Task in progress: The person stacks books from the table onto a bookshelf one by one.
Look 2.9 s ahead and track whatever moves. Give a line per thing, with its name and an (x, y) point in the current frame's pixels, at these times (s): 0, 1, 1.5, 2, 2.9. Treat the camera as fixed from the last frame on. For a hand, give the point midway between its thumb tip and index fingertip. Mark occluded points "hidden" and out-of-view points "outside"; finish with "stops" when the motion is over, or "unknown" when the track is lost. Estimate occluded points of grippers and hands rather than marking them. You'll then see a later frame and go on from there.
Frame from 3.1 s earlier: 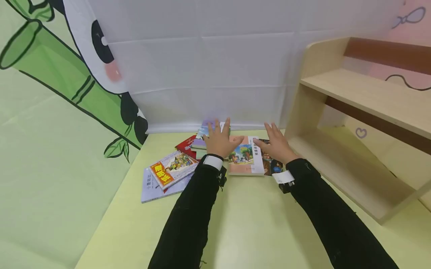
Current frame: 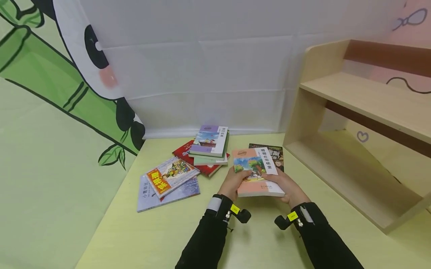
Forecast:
peach and white illustrated book: (257, 170) (272, 220) (270, 208) (271, 178) hidden
left hand: (243, 166) (247, 189) (242, 182) (236, 165) unknown
right hand: (257, 170) (273, 199) (283, 174) (288, 168) unknown

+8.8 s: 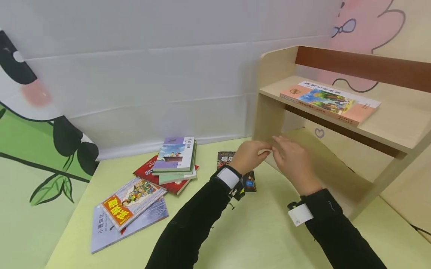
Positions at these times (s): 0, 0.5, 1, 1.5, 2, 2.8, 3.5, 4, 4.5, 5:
dark detective comic book: (236, 170) (236, 170) (236, 170) (236, 177) (237, 177) (238, 178) (243, 187) (240, 222) (244, 236) (244, 237)

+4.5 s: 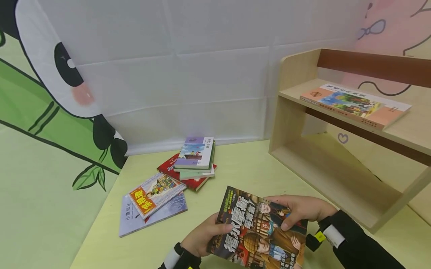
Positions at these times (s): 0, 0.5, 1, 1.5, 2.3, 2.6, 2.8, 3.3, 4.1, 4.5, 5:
dark detective comic book: (259, 232) (259, 234) (245, 210) (253, 209) (294, 183) (305, 178) (312, 176) (314, 184) (314, 179) (316, 177) (314, 174)
left hand: (232, 217) (229, 223) (216, 207) (225, 204) (266, 176) (277, 169) (281, 167) (278, 174) (282, 170) (283, 167) (289, 181)
right hand: (263, 210) (261, 206) (270, 187) (269, 191) (310, 177) (323, 174) (328, 175) (335, 186) (331, 184) (328, 181) (311, 192)

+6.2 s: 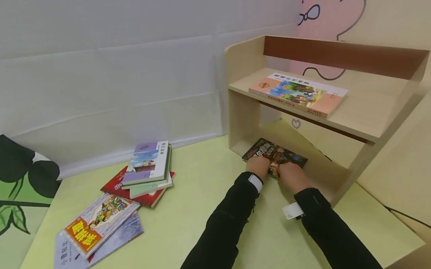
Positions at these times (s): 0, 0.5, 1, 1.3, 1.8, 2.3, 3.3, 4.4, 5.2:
purple and white illustrated book: (147, 161) (147, 161) (147, 161) (147, 161) (147, 161) (147, 161) (150, 160) (140, 177) (176, 196)
left hand: (258, 167) (257, 164) (255, 168) (247, 175) (190, 174) (121, 171) (131, 166) (122, 183) (158, 204)
right hand: (273, 177) (273, 175) (273, 177) (271, 173) (268, 172) (261, 173) (257, 186) (244, 195) (204, 204)

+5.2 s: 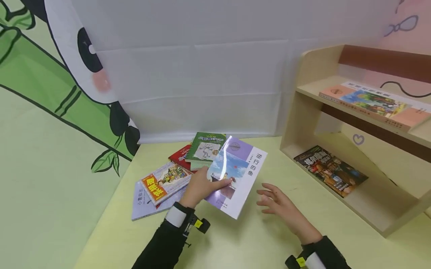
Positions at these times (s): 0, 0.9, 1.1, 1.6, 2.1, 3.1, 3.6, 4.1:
purple and white illustrated book: (232, 176) (261, 186) (267, 191) (268, 212) (268, 216) (249, 199) (257, 198) (269, 198)
left hand: (218, 179) (241, 193) (236, 187) (241, 180) (245, 201) (223, 191) (227, 193) (240, 191)
right hand: (256, 189) (261, 185) (266, 190) (263, 210) (263, 214) (281, 189) (280, 187) (286, 192)

